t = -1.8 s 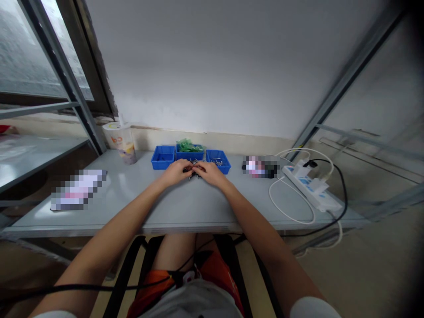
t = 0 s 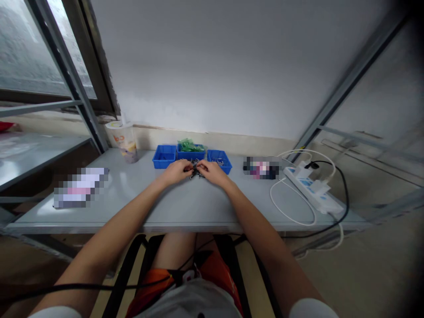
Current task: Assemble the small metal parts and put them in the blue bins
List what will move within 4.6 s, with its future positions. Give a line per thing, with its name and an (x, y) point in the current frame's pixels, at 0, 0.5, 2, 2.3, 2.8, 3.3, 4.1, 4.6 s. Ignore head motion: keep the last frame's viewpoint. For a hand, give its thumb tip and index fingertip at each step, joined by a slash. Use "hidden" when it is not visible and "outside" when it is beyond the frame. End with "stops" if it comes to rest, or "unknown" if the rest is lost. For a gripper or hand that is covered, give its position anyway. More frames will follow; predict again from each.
left hand: (192, 171)/(192, 172) (195, 173)/(198, 172) (191, 170)/(191, 170) (175, 157)/(173, 157) (190, 177)/(191, 174) (187, 177)/(189, 177) (191, 174)/(195, 174) (190, 169)/(190, 171)
right hand: (198, 168)/(196, 169) (198, 173)/(196, 176) (198, 169)/(197, 170) (197, 172)/(195, 169) (198, 179)/(196, 178) (199, 178)/(197, 179) (198, 174)/(194, 172) (198, 171)/(197, 173)

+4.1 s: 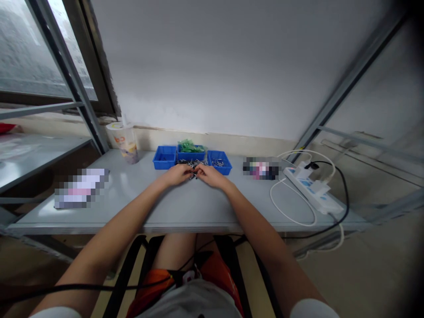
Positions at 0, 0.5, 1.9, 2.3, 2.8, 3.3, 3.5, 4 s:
left hand: (191, 175)/(195, 174) (190, 170)/(190, 172) (193, 168)/(193, 167) (193, 167)/(195, 166) (190, 164)/(191, 164) (195, 167)/(197, 167) (195, 168)/(198, 167) (194, 168)/(194, 167)
right hand: (198, 175)/(194, 173) (198, 172)/(197, 173) (196, 167)/(194, 169) (198, 165)/(197, 165) (200, 164)/(198, 166) (197, 169)/(196, 173) stops

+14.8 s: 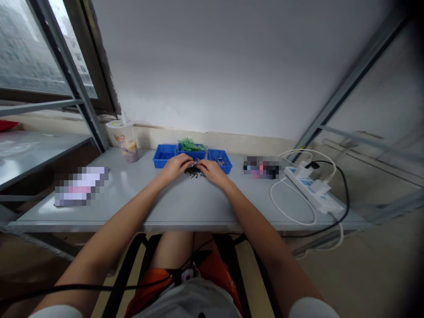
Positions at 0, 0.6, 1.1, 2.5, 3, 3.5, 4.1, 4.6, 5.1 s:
small silver metal screw: (197, 164) (212, 157) hidden hidden hidden hidden hidden hidden hidden
left hand: (192, 162)/(193, 164) (191, 170)/(192, 169) (187, 176)/(189, 176) (191, 166)/(191, 168) (195, 167)/(197, 166) (191, 166)/(191, 166) (195, 171)/(196, 171) stops
right hand: (198, 166)/(196, 167) (212, 156)/(210, 157) (203, 167)/(200, 166) (198, 170)/(197, 171) (197, 167)/(195, 168) (196, 166)/(194, 166) (196, 167)/(195, 170) (199, 166)/(198, 170) (195, 172)/(192, 174)

